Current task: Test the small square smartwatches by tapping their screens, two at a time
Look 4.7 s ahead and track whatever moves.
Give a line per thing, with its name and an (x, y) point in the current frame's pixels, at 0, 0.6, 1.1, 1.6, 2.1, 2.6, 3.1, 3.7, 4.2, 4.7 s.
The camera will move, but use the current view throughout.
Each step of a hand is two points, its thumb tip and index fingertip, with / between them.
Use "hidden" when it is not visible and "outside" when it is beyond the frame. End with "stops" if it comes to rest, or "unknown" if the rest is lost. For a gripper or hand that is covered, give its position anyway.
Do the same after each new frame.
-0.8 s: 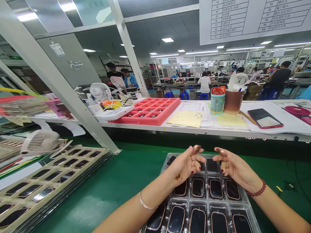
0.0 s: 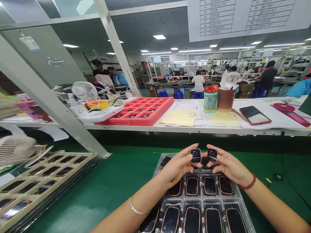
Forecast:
square rose-gold smartwatch: (195, 155) (198, 160) (199, 163) (200, 163) (195, 162) (196, 160) (193, 163) hidden hidden hidden
square rose-gold smartwatch: (212, 155) (213, 161) (211, 163) (209, 165) (212, 163) (208, 161) (205, 161) stops
square rose-gold smartwatch: hidden hidden hidden hidden hidden hidden (159, 187) (198, 154) (198, 161) (196, 162)
square rose-gold smartwatch: hidden hidden hidden hidden hidden hidden (220, 163) (211, 157) (210, 160) (211, 161)
left hand: (195, 155)/(198, 145) (197, 159)/(200, 147) (199, 163)/(201, 152) (200, 163)/(202, 155) (199, 166)/(200, 156) (199, 158)/(199, 159) (161, 185)/(161, 182) (198, 155)/(201, 146) (199, 159)/(200, 151) (197, 167)/(202, 155)
right hand: (215, 156)/(208, 146) (216, 164)/(207, 155) (214, 167)/(206, 158) (211, 170)/(205, 159) (210, 167)/(205, 156) (208, 159)/(207, 159) (224, 164)/(224, 162) (214, 156)/(207, 150) (213, 163)/(206, 154) (212, 163)/(205, 155)

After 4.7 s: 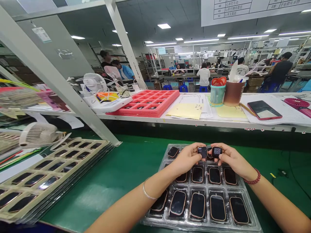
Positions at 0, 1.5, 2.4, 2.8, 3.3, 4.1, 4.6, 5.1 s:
left hand: (203, 157)/(208, 147) (206, 157)/(209, 154) (201, 158)/(206, 149) (205, 156)/(206, 149) (203, 152)/(207, 149) (205, 156)/(208, 152) (204, 156)/(208, 152) (203, 157)/(206, 149)
right hand: (217, 154)/(211, 146) (215, 156)/(211, 154) (216, 159)/(212, 153) (217, 157)/(211, 152) (218, 151)/(212, 151) (216, 155)/(210, 153) (216, 156)/(211, 154) (216, 160)/(209, 151)

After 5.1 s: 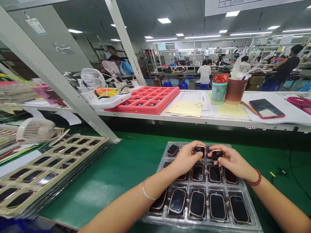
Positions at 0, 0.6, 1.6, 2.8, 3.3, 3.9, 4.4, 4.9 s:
left hand: (204, 155)/(207, 148) (203, 157)/(206, 145) (200, 159)/(207, 147) (203, 155)/(207, 148) (209, 150)/(208, 152) (207, 150)/(205, 144) (204, 159)/(208, 146) (205, 158)/(208, 149)
right hand: (217, 158)/(210, 149) (217, 158)/(210, 149) (219, 159)/(211, 148) (217, 157)/(210, 148) (218, 151)/(212, 151) (217, 155)/(213, 150) (217, 160)/(213, 150) (216, 160)/(213, 155)

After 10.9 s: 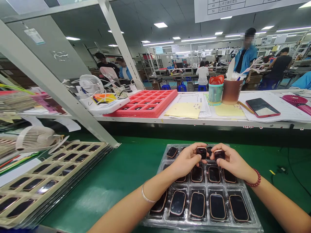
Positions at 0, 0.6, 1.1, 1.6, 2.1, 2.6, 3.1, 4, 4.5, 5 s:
square rose-gold smartwatch: (201, 153) (205, 169) (210, 189) (201, 151) (200, 149) (200, 152) (200, 154) (198, 151) (203, 152) (204, 154)
square rose-gold smartwatch: (219, 155) (220, 156) (225, 155) (243, 198) (216, 154) (226, 158) (239, 164) (217, 155) (215, 152) (214, 155)
left hand: (203, 158)/(207, 147) (198, 189)/(215, 165) (198, 209)/(224, 184) (206, 155)/(207, 147) (204, 153)/(205, 145) unknown
right hand: (216, 161)/(212, 153) (215, 159)/(212, 153) (231, 150)/(217, 144) (261, 217)/(232, 194) (216, 157)/(209, 147) unknown

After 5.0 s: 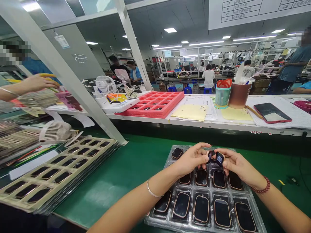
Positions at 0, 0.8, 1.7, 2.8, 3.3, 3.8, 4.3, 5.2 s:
square rose-gold smartwatch: (209, 157) (209, 155) (173, 172) hidden hidden hidden hidden hidden
square rose-gold smartwatch: (220, 159) (219, 157) (230, 157) hidden hidden (225, 158) stops
square rose-gold smartwatch: (185, 177) (185, 177) (185, 177) (194, 159) (192, 162) (192, 159) (189, 164) (188, 162)
square rose-gold smartwatch: (202, 177) (202, 177) (202, 177) (212, 159) (210, 160) (208, 160) (209, 165) (208, 164)
left hand: (211, 157)/(211, 147) (211, 155)/(212, 150) (179, 164)/(180, 166) (192, 159)/(198, 149) (192, 161)/(198, 154) (191, 160)/(196, 152) (192, 158)/(196, 159) (192, 164)/(196, 160)
right hand: (222, 163)/(215, 151) (221, 160)/(215, 149) (229, 155)/(228, 155) (213, 161)/(207, 149) (211, 161)/(205, 154) (206, 163)/(201, 151) (205, 161)/(201, 160) (204, 166)/(200, 160)

